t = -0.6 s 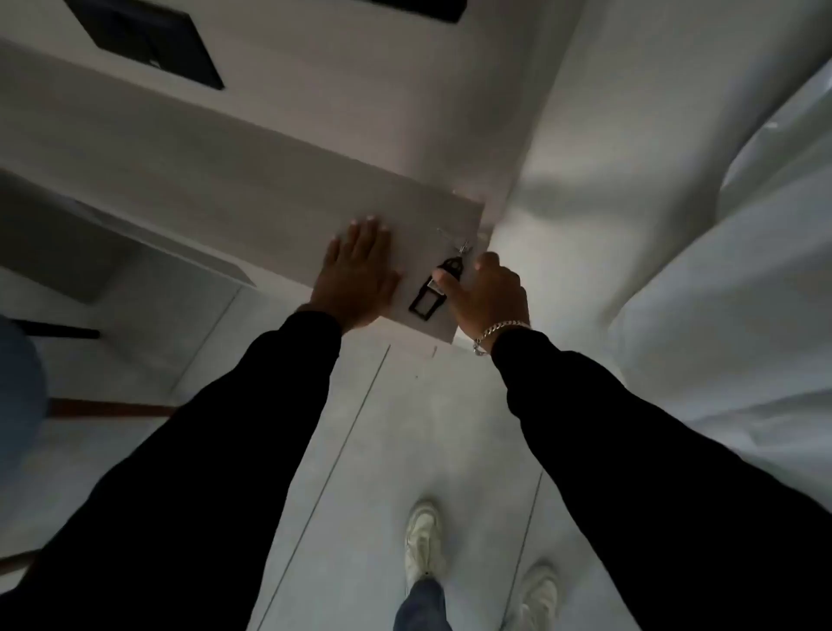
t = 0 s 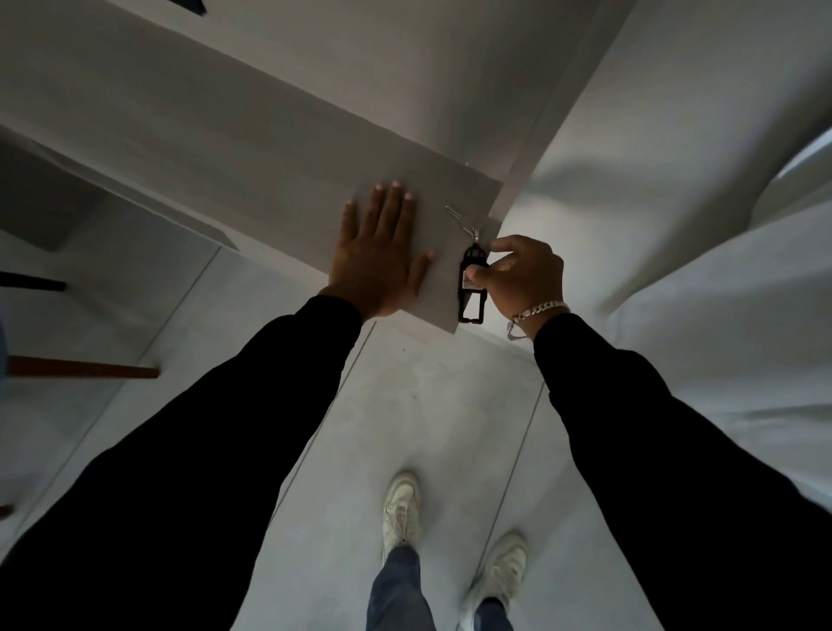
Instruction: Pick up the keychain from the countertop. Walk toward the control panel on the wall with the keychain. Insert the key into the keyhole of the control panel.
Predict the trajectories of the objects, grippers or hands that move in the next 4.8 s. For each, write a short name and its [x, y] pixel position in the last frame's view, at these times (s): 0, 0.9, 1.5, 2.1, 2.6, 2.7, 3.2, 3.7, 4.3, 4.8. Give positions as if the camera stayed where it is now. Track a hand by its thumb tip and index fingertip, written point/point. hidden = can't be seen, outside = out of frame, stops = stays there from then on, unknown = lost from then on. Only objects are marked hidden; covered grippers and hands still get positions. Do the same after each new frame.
black keychain tag with silver key: [473, 276] outside outside hidden hidden hidden hidden hidden hidden hidden
left hand: [428, 251]/[403, 197] outside outside unknown
right hand: [470, 267]/[485, 252] outside outside unknown

